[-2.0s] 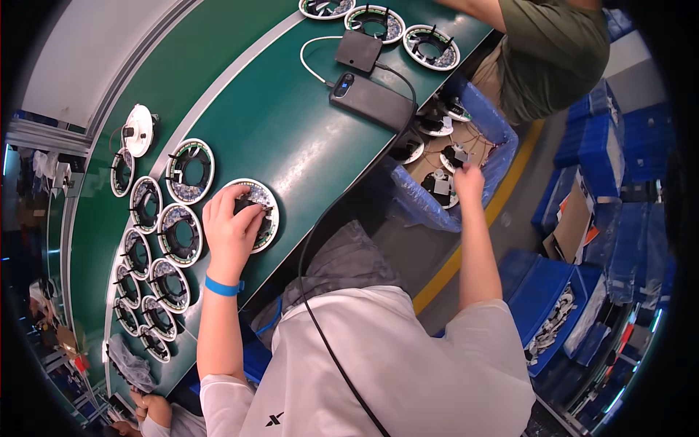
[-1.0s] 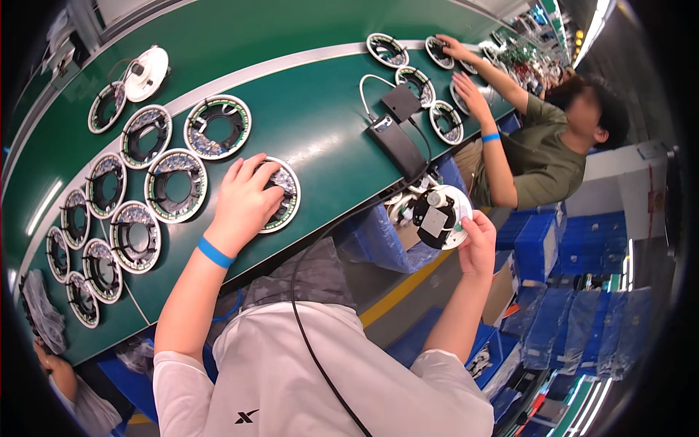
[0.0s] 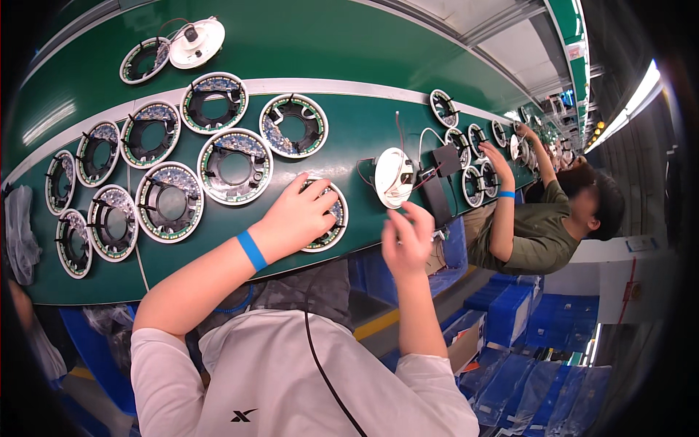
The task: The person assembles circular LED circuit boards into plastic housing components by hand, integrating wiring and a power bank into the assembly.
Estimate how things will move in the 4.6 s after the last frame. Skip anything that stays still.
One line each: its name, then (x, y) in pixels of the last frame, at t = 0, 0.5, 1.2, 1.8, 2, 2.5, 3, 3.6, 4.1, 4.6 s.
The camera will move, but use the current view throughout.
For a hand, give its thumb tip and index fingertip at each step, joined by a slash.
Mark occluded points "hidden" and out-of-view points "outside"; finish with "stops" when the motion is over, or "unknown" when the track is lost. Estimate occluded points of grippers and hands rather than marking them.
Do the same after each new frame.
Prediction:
white round housing with wires: (393, 178) (393, 178) (393, 178) (393, 178) (393, 178) (382, 178) (379, 177) (369, 180) stops
left hand: (321, 226)/(324, 219) (319, 221)/(322, 215) (316, 242)/(325, 199) (329, 236)/(334, 200) (331, 240)/(337, 205) (322, 230)/(330, 194) (320, 231)/(330, 196) (315, 238)/(327, 197) (317, 231)/(327, 191) (326, 257)/(330, 239)
right hand: (391, 220)/(395, 207) (403, 184)/(401, 175) (413, 184)/(415, 179) (411, 191)/(409, 189) (414, 187)/(413, 185) (387, 169)/(393, 168) (386, 145)/(381, 149) (352, 221)/(356, 226) (340, 204)/(343, 205) (332, 201)/(334, 203)

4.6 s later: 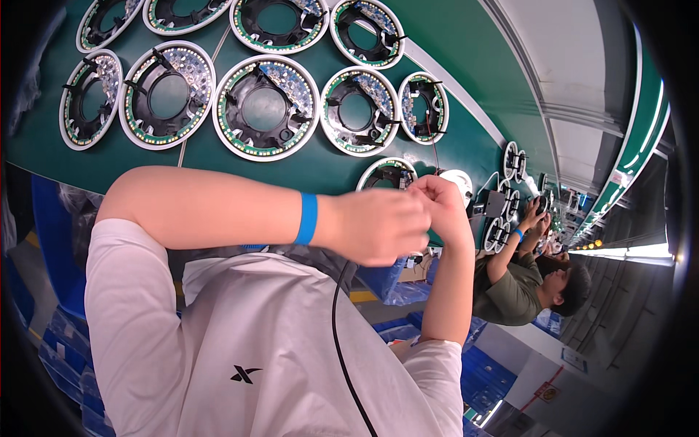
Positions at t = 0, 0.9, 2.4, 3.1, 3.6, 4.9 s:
white round housing with wires: (455, 189) (455, 189) (449, 198) (445, 200) (457, 189) (455, 193)
left hand: (395, 244)/(414, 233) (377, 246)/(386, 243) (368, 247)/(375, 241) (366, 248)/(368, 239) (366, 245)/(365, 238) (367, 251)/(366, 246)
right hand: (409, 190)/(407, 191) (408, 182)/(413, 186) (482, 169)/(488, 194) (444, 120)/(444, 111) (418, 190)/(419, 188) (412, 183)/(416, 192)

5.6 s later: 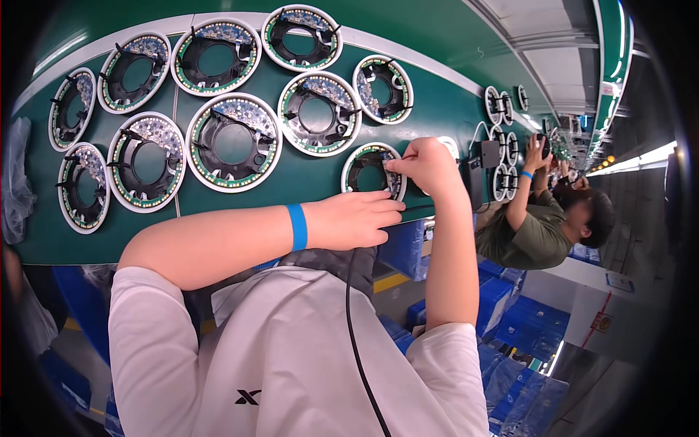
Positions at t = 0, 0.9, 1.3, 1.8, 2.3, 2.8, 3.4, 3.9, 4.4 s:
left hand: (365, 237)/(369, 232) (357, 236)/(367, 233) (361, 236)/(368, 232) (370, 237)/(371, 230) (372, 235)/(372, 232) (371, 235)/(369, 231) (358, 236)/(363, 232) (342, 227)/(381, 227) (352, 223)/(380, 224)
right hand: (389, 168)/(409, 167) (434, 193)/(446, 181) (410, 175)/(412, 174) (415, 166)/(413, 176) (401, 179)/(403, 178) (399, 182)/(404, 181) (387, 178)/(398, 177) (446, 194)/(447, 191) (446, 175)/(439, 188)

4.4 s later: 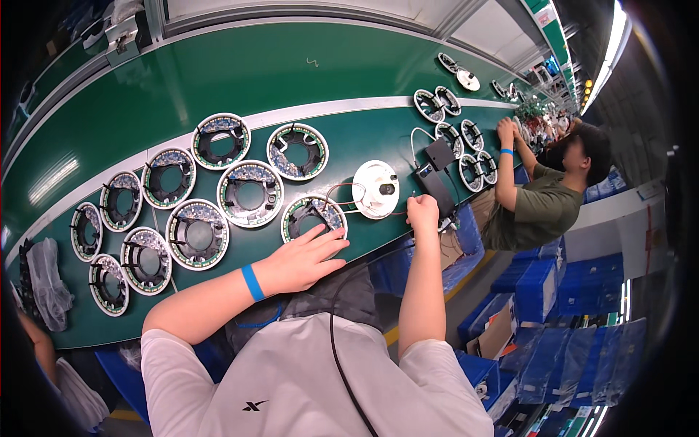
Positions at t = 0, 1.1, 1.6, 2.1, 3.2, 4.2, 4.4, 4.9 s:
LED circuit ring in white rim: (313, 225) (313, 225) (313, 225) (313, 225) (313, 225) (333, 189) (329, 112) (265, 71)
white round housing with wires: (376, 189) (376, 189) (376, 189) (376, 189) (376, 189) (367, 179) (359, 129) (317, 71)
left hand: (320, 270)/(343, 262) (331, 276)/(344, 268) (337, 285)/(332, 283) (341, 288)/(336, 285) (324, 276)/(330, 274) (304, 169)/(295, 163) (305, 92)/(294, 90) (241, 69)/(237, 74)
right hand: (411, 194)/(411, 208) (371, 225)/(372, 228) (351, 227)/(353, 224) (350, 224)/(351, 220) (339, 224)/(350, 222) (387, 181)/(382, 174) (378, 136)/(374, 133) (328, 77)/(335, 77)

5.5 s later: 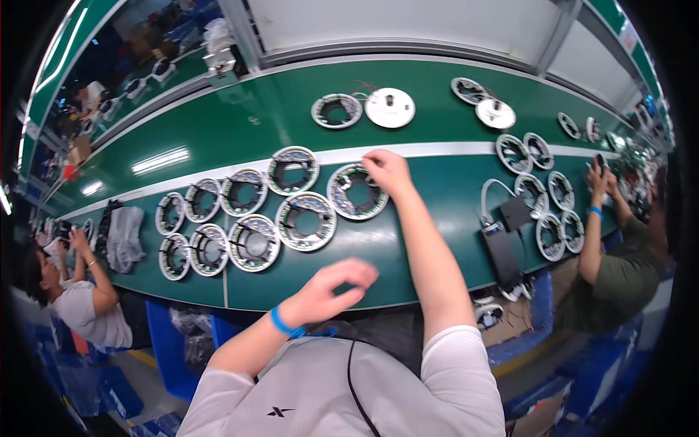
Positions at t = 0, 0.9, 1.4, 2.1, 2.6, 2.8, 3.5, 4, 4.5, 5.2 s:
LED circuit ring in white rim: (357, 191) (365, 236) (365, 251) (361, 252) (362, 252) (369, 252) (358, 250) (366, 264) stops
white round housing with wires: hidden hidden hidden hidden hidden hidden (491, 322) (491, 322) (482, 319) (540, 317)
left hand: (361, 287)/(368, 280) (365, 276)/(364, 249) (361, 284)/(357, 270) (355, 286)/(350, 276) (372, 257)/(371, 246) (371, 256)/(376, 245) (361, 244)/(363, 238) (369, 247)/(369, 242) (372, 262)/(376, 256) (380, 258)/(379, 254)
right hand: (366, 161)/(367, 159) (397, 205)/(397, 199) (397, 234)/(396, 230) (393, 233)/(391, 232) (391, 232)/(390, 231) (392, 234)/(392, 233) (375, 255)/(385, 239) (507, 324)/(514, 317) (482, 332)/(484, 326) (546, 337)/(546, 336)

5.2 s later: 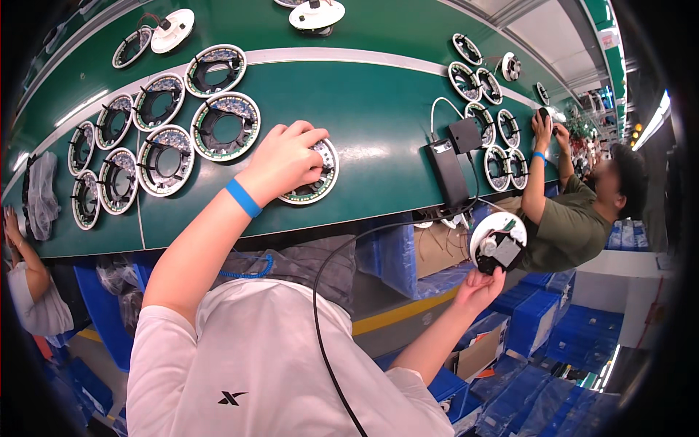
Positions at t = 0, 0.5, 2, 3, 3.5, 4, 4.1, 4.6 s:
white round housing with wires: (498, 243) (412, 132) (369, 144) stops
left hand: (313, 170)/(313, 166) (315, 179)/(309, 173) (297, 226)/(301, 163) (298, 223)/(302, 156) (300, 219)/(304, 158) (301, 214)/(304, 154) (302, 215)/(304, 155) (307, 216)/(307, 155)
right hand: (497, 266)/(496, 265) (411, 163)/(424, 158) (336, 207)/(332, 198) (343, 187)/(347, 175) (371, 113)/(374, 117) (341, 154)/(345, 157) (338, 159)/(344, 163) (332, 166)/(346, 166)

